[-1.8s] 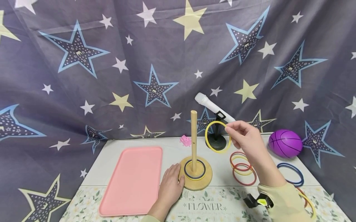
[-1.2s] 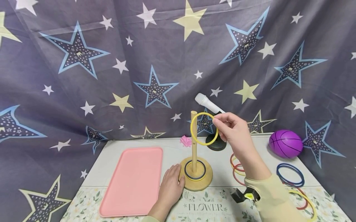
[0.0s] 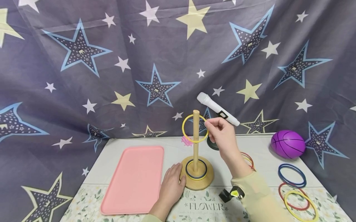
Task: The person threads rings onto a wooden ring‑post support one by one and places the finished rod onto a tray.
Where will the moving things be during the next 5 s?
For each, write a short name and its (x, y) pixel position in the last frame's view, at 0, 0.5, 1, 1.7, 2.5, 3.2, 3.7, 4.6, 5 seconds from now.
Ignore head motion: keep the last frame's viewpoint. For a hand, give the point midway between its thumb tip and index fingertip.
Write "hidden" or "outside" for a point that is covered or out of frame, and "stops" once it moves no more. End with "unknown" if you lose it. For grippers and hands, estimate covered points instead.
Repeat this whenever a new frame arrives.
yellow plastic ring: (195, 128) (197, 140) (198, 151) (197, 162) (197, 167) stops
right hand: (202, 123) (202, 134) (203, 145) (201, 155) (200, 159) (200, 161) (200, 162) (206, 159) (211, 157)

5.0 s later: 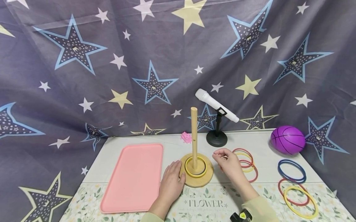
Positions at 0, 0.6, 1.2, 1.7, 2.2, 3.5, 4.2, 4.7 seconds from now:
right hand: (210, 154) (222, 153) (232, 154) (243, 154) (246, 159) (245, 165) stops

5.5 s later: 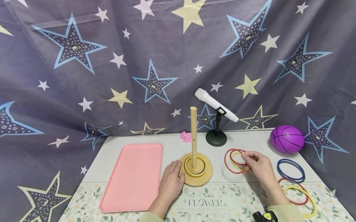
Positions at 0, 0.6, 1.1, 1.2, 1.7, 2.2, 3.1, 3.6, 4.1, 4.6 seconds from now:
red plastic ring: (236, 161) (222, 149) (213, 139) (211, 136) (199, 123) (194, 118) (195, 134) (197, 143) (198, 151) (196, 158)
right hand: (238, 154) (226, 143) (217, 131) (215, 127) (205, 115) (200, 112) (201, 129) (202, 137) (202, 145) (201, 151)

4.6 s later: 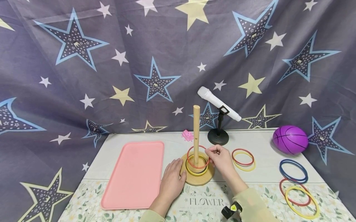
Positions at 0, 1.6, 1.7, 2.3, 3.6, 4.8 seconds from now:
red plastic ring: (198, 157) (197, 164) stops
right hand: (203, 150) (201, 157) (201, 158) (202, 158) (226, 153) (233, 154)

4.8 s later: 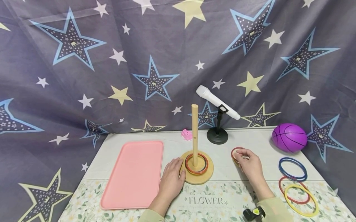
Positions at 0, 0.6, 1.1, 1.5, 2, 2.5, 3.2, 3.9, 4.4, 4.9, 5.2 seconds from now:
red plastic ring: (242, 156) (241, 155) (241, 154) (241, 154) (240, 154) (240, 153) (231, 147) (219, 134) (219, 128) (213, 122) (206, 118)
right hand: (232, 152) (235, 154) (233, 156) (231, 158) (229, 160) (229, 158) (229, 144) (225, 130) (227, 123) (222, 117) (215, 113)

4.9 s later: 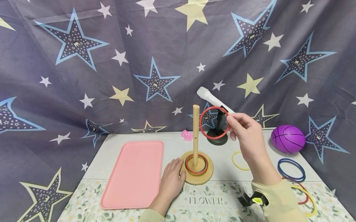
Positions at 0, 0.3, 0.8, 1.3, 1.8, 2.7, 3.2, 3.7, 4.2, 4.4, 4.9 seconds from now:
red plastic ring: (215, 122) (207, 119) (199, 116) (196, 119) (196, 128) (196, 145) (196, 153) (196, 160) stops
right hand: (223, 117) (216, 113) (207, 110) (203, 115) (202, 123) (201, 140) (201, 148) (200, 153) (200, 155) stops

